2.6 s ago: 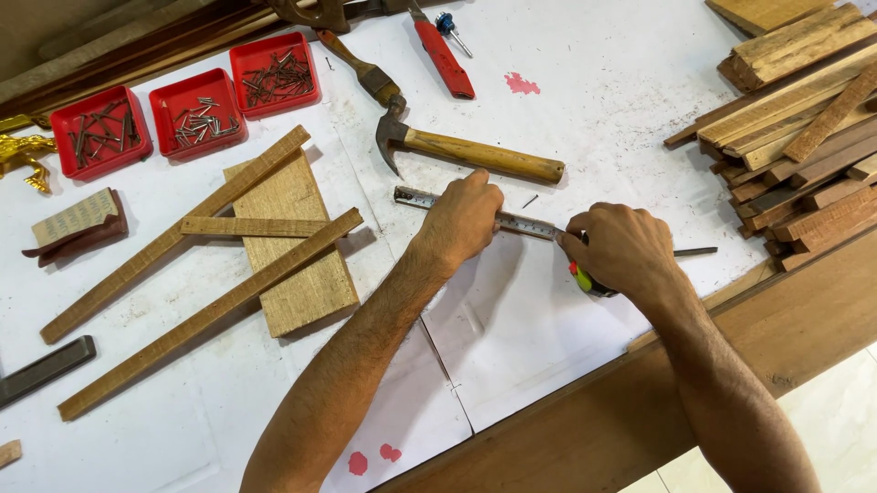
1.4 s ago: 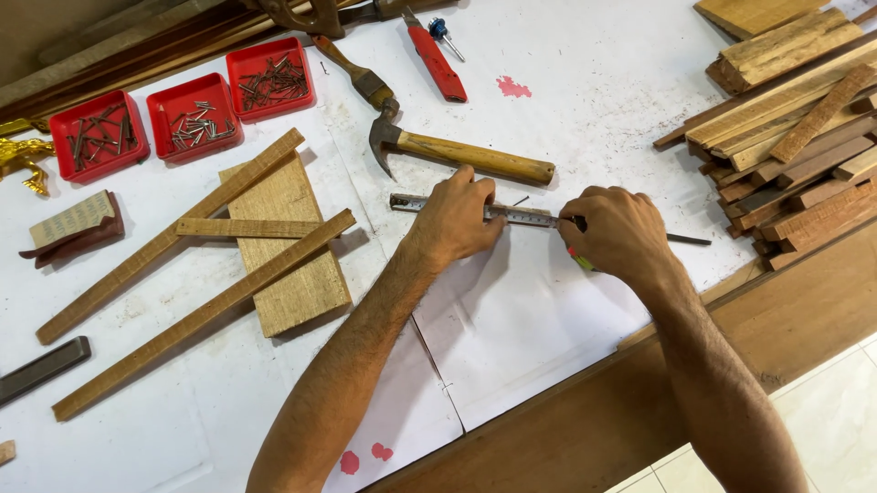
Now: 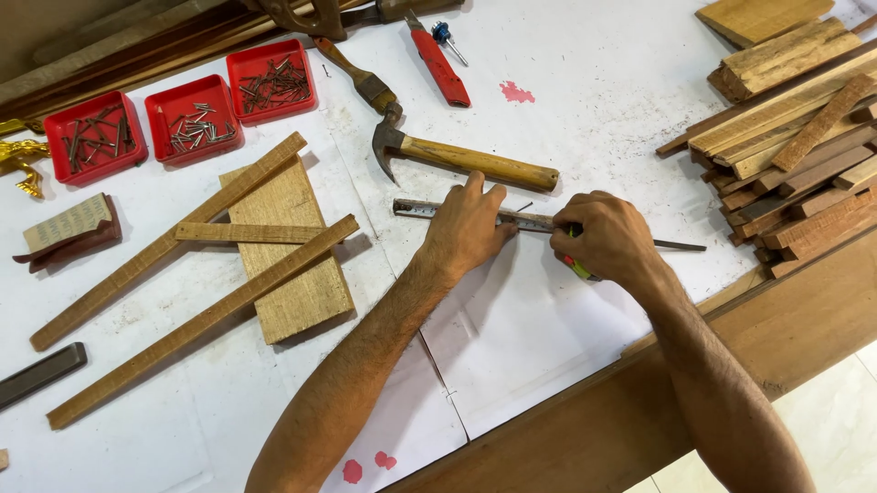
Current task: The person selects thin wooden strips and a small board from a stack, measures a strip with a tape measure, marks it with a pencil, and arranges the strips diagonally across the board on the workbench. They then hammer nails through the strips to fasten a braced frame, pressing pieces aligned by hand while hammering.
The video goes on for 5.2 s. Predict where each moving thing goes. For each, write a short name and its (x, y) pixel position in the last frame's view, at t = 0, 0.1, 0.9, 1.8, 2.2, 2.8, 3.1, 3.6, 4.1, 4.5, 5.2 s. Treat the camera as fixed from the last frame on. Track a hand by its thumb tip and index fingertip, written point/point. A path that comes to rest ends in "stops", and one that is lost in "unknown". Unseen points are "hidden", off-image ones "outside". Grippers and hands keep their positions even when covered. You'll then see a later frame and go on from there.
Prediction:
green and black tape measure: (582, 266) (587, 266) (611, 217) (622, 217) stops
short wooden strip: (510, 223) (502, 218) (446, 208) (450, 217) (489, 221) (414, 172) (331, 149) (317, 133) (282, 135) (324, 129) (298, 196)
long wooden strip with diagonal brace: (173, 238) (173, 238) (173, 238) (173, 238) (173, 238) (173, 238) (173, 238) (173, 238) (173, 238) (161, 219) (149, 245)
long plain wooden strip: (207, 320) (207, 320) (207, 320) (207, 320) (207, 320) (206, 331) (204, 329) (146, 365) (119, 382) (84, 399) (84, 399)
left hand: (512, 234)/(495, 198) (504, 228)/(492, 200) (537, 211)/(527, 196) (528, 212)/(520, 197) (481, 205)/(492, 200) (275, 233)/(275, 238) (246, 261)/(247, 258) (208, 286)/(211, 291) (214, 284)/(215, 283) (225, 216)/(227, 215) (214, 240)/(211, 241)
right hand: (560, 235)/(560, 233) (566, 233)/(562, 226) (609, 164)/(616, 182) (550, 206)/(555, 197) (516, 239)/(514, 211) (446, 206)/(449, 186) (343, 202)/(361, 214) (324, 195)/(341, 198) (299, 199)/(320, 212) (344, 165)/(328, 167) (302, 231)/(315, 243)

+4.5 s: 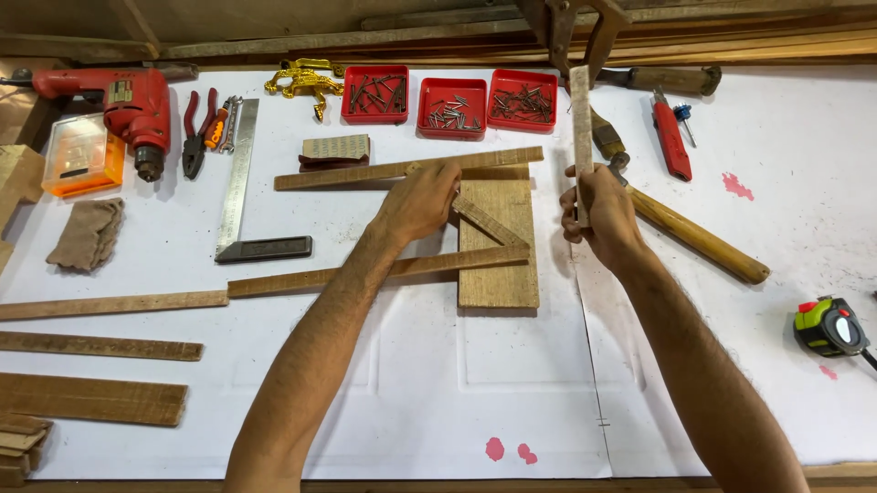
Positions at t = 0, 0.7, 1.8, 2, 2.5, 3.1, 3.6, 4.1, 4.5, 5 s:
short wooden strip: (582, 144) (533, 189) (531, 229) (534, 229) (516, 222) (511, 218) (512, 239) (513, 249) (506, 191) (506, 197)
long wooden strip with diagonal brace: (410, 168) (391, 184) (384, 179) (384, 180) (380, 172) stops
left hand: (456, 184)/(453, 184) (438, 200)/(430, 200) (508, 153)/(501, 159) (507, 151)/(500, 156) (509, 154)/(501, 156) (506, 156)/(498, 160) stops
right hand: (586, 178)/(565, 175) (525, 218)/(523, 232) (534, 254)/(541, 241) (538, 257)/(545, 244) (523, 244)/(529, 235) (507, 216)/(508, 215) (493, 184)/(505, 173) (496, 183)/(508, 164) stops

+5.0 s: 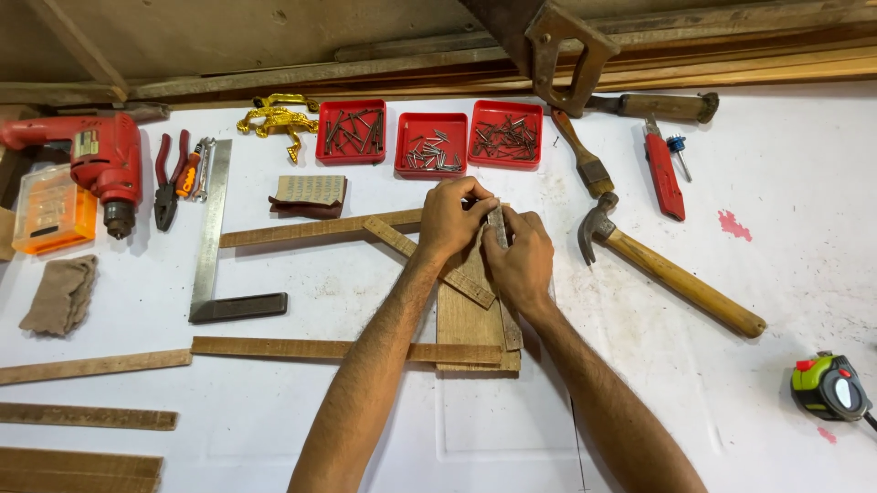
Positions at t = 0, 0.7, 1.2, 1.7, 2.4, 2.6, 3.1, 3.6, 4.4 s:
short wooden strip: (500, 238) (498, 238) (500, 240) (501, 241) (502, 240) (501, 243) (503, 288) (503, 274) (509, 274)
claw hammer with wooden handle: (666, 273) (666, 273) (666, 273) (666, 273) (666, 273) (666, 273) (666, 273) (679, 286) (568, 234)
right hand: (489, 226)/(504, 204) (489, 229)/(504, 205) (491, 229)/(506, 207) (489, 227)/(503, 205) (489, 227)/(505, 206) (488, 226)/(505, 204) (486, 233)/(503, 208) (595, 256)/(605, 232) (549, 229)/(556, 211)

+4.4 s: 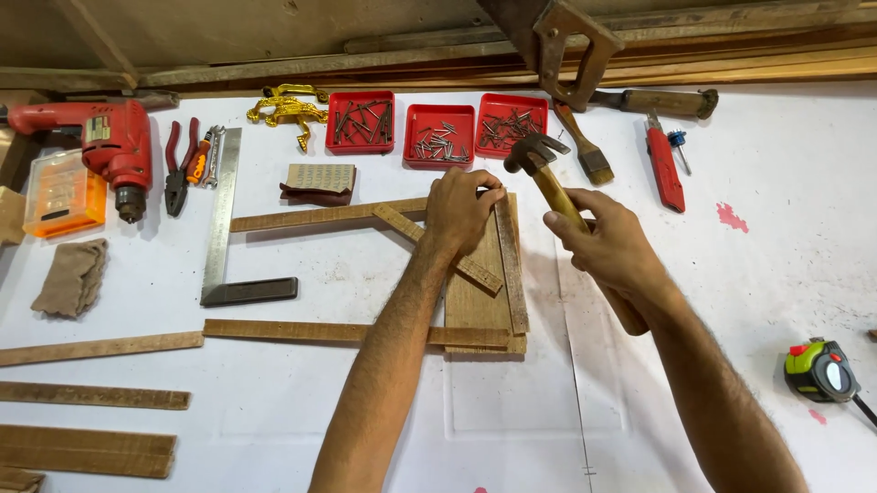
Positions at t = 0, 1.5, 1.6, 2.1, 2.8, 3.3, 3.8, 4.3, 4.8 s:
claw hammer with wooden handle: (573, 222) (556, 216) (553, 221) (554, 221) (548, 221) (557, 221) (564, 245) (547, 256) (559, 249)
long wooden strip with diagonal brace: (369, 211) (370, 211) (371, 212) (374, 211) (373, 212) (375, 213) (372, 214) (349, 226) (372, 215)
left hand: (503, 193)/(497, 194) (504, 195)/(495, 192) (506, 196)/(497, 191) (513, 212)/(490, 183) (514, 217)/(487, 182) (515, 212)/(490, 179) (525, 237)/(492, 195) (508, 241)/(478, 199) (525, 233)/(494, 195)
right hand: (553, 218)/(559, 202) (543, 222)/(547, 228) (543, 216)/(547, 213) (541, 218)/(550, 228) (537, 220)/(545, 227) (544, 218)/(548, 216) (547, 235)/(556, 225) (516, 254)/(546, 235) (543, 242)/(555, 225)

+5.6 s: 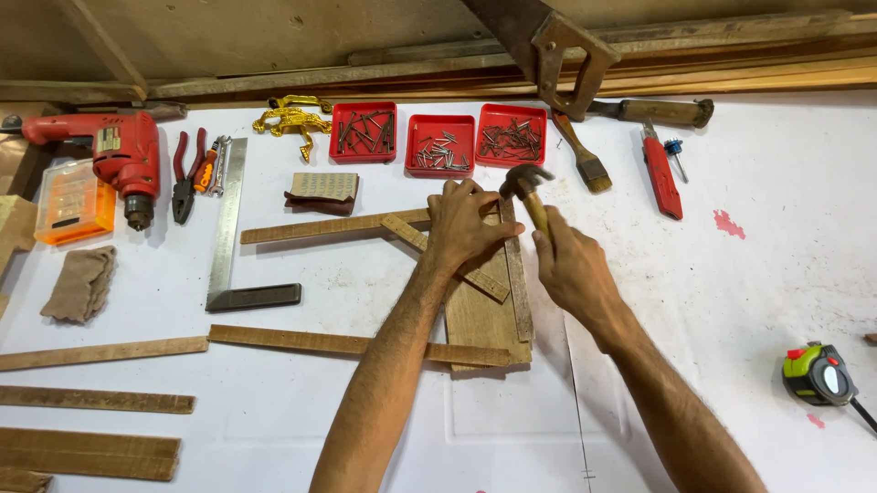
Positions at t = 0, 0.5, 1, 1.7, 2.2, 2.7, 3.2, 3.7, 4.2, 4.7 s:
short wooden strip: (515, 270) (515, 271) (515, 272) (516, 272) (516, 274) (514, 269) (517, 276) (518, 264) (501, 252) (498, 240)
claw hammer with wooden handle: (545, 230) (544, 229) (543, 229) (536, 232) (537, 232) (575, 238) (598, 260) stops
long wooden strip with diagonal brace: (377, 220) (376, 222) (373, 225) (374, 223) (374, 223) (374, 227) (369, 253) stops
long plain wooden strip: (359, 345) (359, 345) (359, 345) (359, 345) (359, 345) (359, 345) (358, 344) (374, 325) (361, 329) (358, 323)
left hand: (526, 235)/(498, 206) (524, 235)/(496, 203) (523, 239)/(495, 205) (523, 237)/(493, 206) (523, 240)/(492, 206) (521, 235)/(492, 195) (507, 358)/(493, 308) (511, 348)/(500, 323) (515, 327)/(509, 301) (512, 310)/(505, 299)
right hand: (543, 231)/(549, 207) (537, 227)/(543, 206) (533, 233)/(542, 207) (528, 239)/(533, 227) (528, 237)/(534, 223) (560, 243)/(572, 222) (575, 267)/(586, 249) (531, 285)/(530, 284) (513, 276)/(514, 273) (519, 287)/(519, 293)

